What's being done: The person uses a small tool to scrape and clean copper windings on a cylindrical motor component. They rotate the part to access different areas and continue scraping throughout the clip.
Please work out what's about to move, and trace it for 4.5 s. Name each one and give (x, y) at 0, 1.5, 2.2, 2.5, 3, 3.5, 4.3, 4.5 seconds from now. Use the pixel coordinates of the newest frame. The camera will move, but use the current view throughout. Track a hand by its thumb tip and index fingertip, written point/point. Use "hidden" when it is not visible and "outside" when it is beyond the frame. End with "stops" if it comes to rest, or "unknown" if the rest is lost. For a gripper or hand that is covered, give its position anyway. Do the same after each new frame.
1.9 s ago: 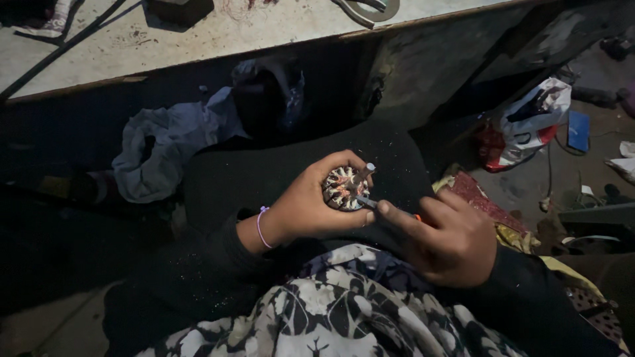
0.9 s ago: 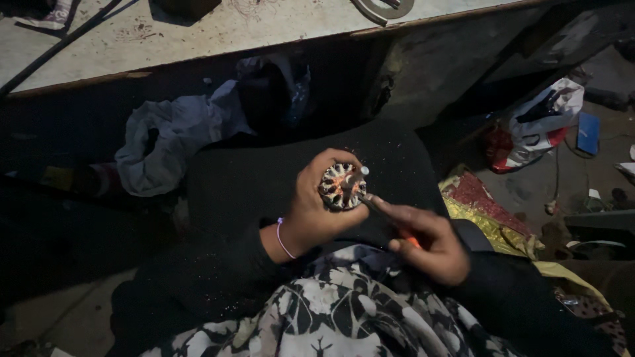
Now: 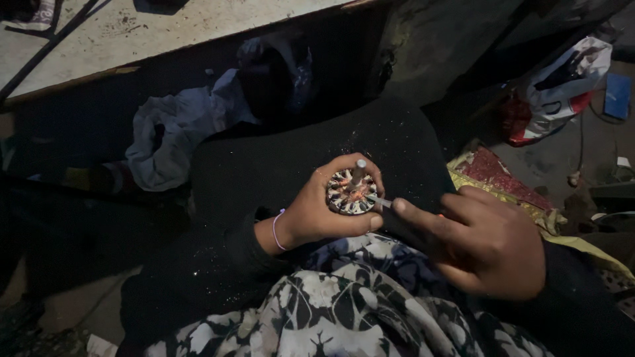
left hand: (377, 224)/(380, 188) (379, 201)/(367, 161) (371, 214)/(371, 166) (378, 206)/(376, 161) (373, 223)/(376, 184) (376, 231)/(380, 189) (370, 224)/(375, 188) (368, 224)/(372, 186)
right hand: (433, 252)/(394, 202) (436, 250)/(409, 200) (427, 226)/(396, 201) (422, 237)/(395, 194) (429, 249)/(397, 205) (421, 251)/(389, 213) (430, 245)/(395, 210) (434, 245)/(397, 210)

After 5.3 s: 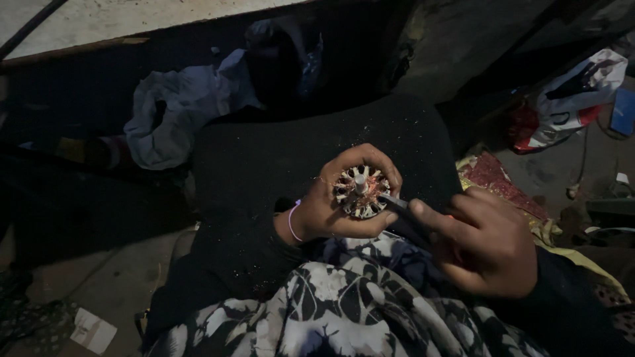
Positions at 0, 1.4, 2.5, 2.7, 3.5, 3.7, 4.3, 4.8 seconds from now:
orange-handled metal scraping tool: (432, 217) (430, 220) (425, 219) (428, 219) (419, 218) (428, 219) (431, 221) (412, 219)
left hand: (389, 221)/(393, 186) (379, 214)/(387, 180) (383, 209)/(387, 171) (378, 215)/(386, 175) (385, 211)/(387, 172) (385, 216)/(387, 175) (381, 223)/(389, 181) (377, 204)/(372, 153)
right hand: (443, 244)/(419, 203) (439, 260)/(409, 205) (432, 250)/(406, 197) (434, 254)/(404, 204) (420, 238)/(399, 186) (437, 247)/(411, 199) (436, 252)/(407, 211) (418, 241)/(392, 188)

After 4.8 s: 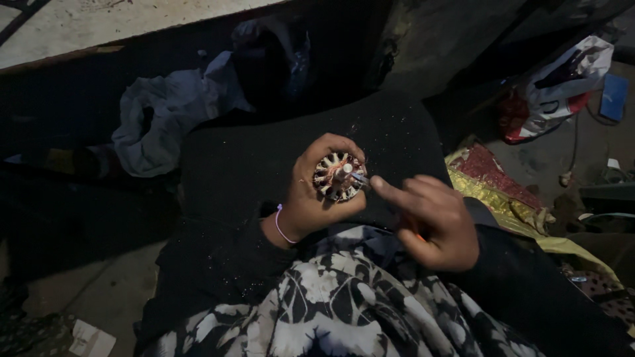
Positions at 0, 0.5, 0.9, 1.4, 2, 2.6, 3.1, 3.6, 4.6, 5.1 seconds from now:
cylindrical motor armature with copper windings: (339, 177) (338, 170) (339, 168) (341, 164) (334, 173) (341, 197) (345, 210) (333, 194) (342, 180) (342, 178)
orange-handled metal scraping tool: (398, 207) (400, 198) (400, 196) (402, 196) (406, 206) (400, 210) (418, 188) (405, 212) (398, 211) (398, 206)
left hand: (363, 194)/(353, 144) (361, 187)/(354, 147) (364, 185)/(356, 148) (369, 184)/(362, 149) (360, 201)/(363, 163) (362, 219)/(366, 179) (374, 236)/(377, 200) (361, 217)/(362, 177) (368, 209)/(363, 160) (369, 207)/(363, 153)
right hand: (406, 229)/(376, 178) (400, 222)/(378, 175) (405, 226)/(381, 175) (411, 227)/(385, 178) (419, 241)/(389, 194) (407, 240)/(378, 203) (416, 221)/(404, 162) (415, 245)/(384, 205) (387, 230)/(373, 210) (404, 230)/(376, 199)

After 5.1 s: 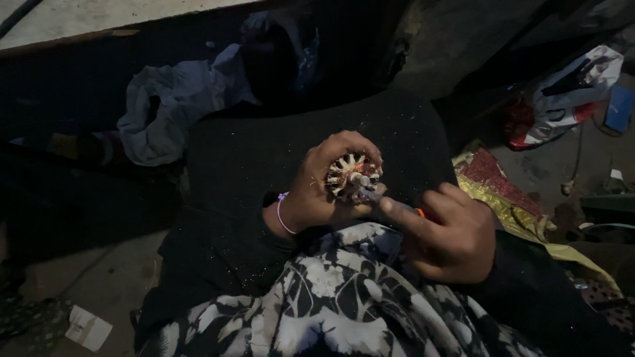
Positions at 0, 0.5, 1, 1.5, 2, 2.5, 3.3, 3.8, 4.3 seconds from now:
cylindrical motor armature with copper windings: (353, 178) (355, 179) (351, 182) (349, 179) (353, 179) (354, 178) (358, 178) (368, 200) (351, 173)
orange-handled metal scraping tool: (407, 209) (399, 214) (407, 212) (423, 208) (422, 204) (419, 205) (423, 208) (442, 221) (410, 210)
left hand: (379, 209)/(375, 155) (385, 198)/(377, 156) (383, 205)/(375, 160) (373, 203)/(374, 160) (374, 200)/(376, 156) (374, 200)/(378, 154) (379, 201)/(378, 154) (385, 221)/(389, 185) (376, 200)/(375, 158)
right hand: (411, 235)/(386, 201) (391, 235)/(375, 213) (416, 245)/(387, 204) (428, 242)/(402, 198) (432, 239)/(400, 198) (429, 242)/(399, 195) (432, 240)/(403, 195) (457, 259)/(407, 213) (412, 234)/(391, 184)

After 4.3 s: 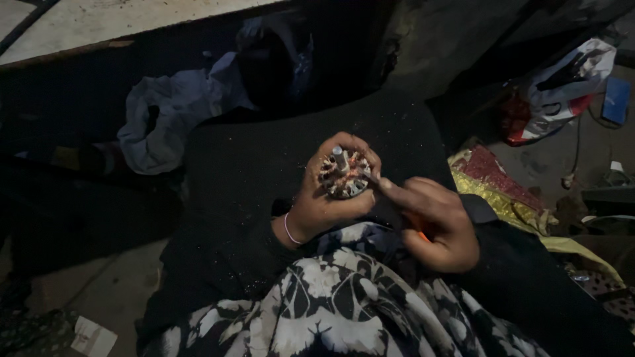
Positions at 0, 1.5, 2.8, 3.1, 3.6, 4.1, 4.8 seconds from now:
cylindrical motor armature with copper windings: (345, 174) (347, 176) (344, 170) (350, 169) (351, 183) (363, 201) (350, 177)
orange-handled metal scraping tool: (405, 209) (410, 214) (405, 207) (406, 207) (422, 206) (437, 221) (400, 207)
left hand: (370, 199)/(369, 158) (368, 205)/(368, 159) (366, 193)/(358, 141) (371, 195)/(372, 157) (372, 204)/(371, 155) (379, 233)/(384, 190) (372, 201)/(366, 151)
right hand: (407, 233)/(385, 183) (416, 240)/(388, 188) (414, 226)/(384, 185) (410, 224)/(380, 175) (434, 243)/(396, 198) (452, 257)/(401, 213) (402, 226)/(374, 177)

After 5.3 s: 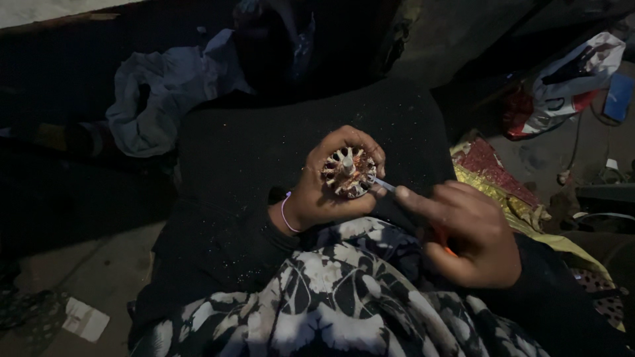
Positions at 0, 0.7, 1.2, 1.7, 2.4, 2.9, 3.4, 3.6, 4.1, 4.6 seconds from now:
cylindrical motor armature with copper windings: (349, 172) (351, 177) (352, 178) (348, 178) (348, 174) (361, 186) (343, 163) (338, 157) (347, 166) (352, 176)
orange-handled metal scraping tool: (421, 210) (411, 214) (409, 213) (418, 203) (423, 206) (432, 215) (402, 200) (399, 198) (410, 204) (420, 204)
left hand: (373, 199)/(372, 146) (386, 194)/(375, 155) (382, 202)/(374, 154) (377, 196)/(366, 151) (373, 198)/(375, 155) (381, 210)/(382, 172) (368, 180)/(357, 134) (364, 175)/(354, 133) (372, 190)/(364, 141) (376, 197)/(374, 155)
right hand: (432, 237)/(403, 192) (419, 254)/(389, 205) (411, 247)/(388, 202) (424, 236)/(398, 196) (433, 242)/(404, 198) (440, 251)/(400, 199) (405, 228)/(383, 179) (401, 220)/(377, 169) (423, 232)/(393, 191) (429, 248)/(398, 195)

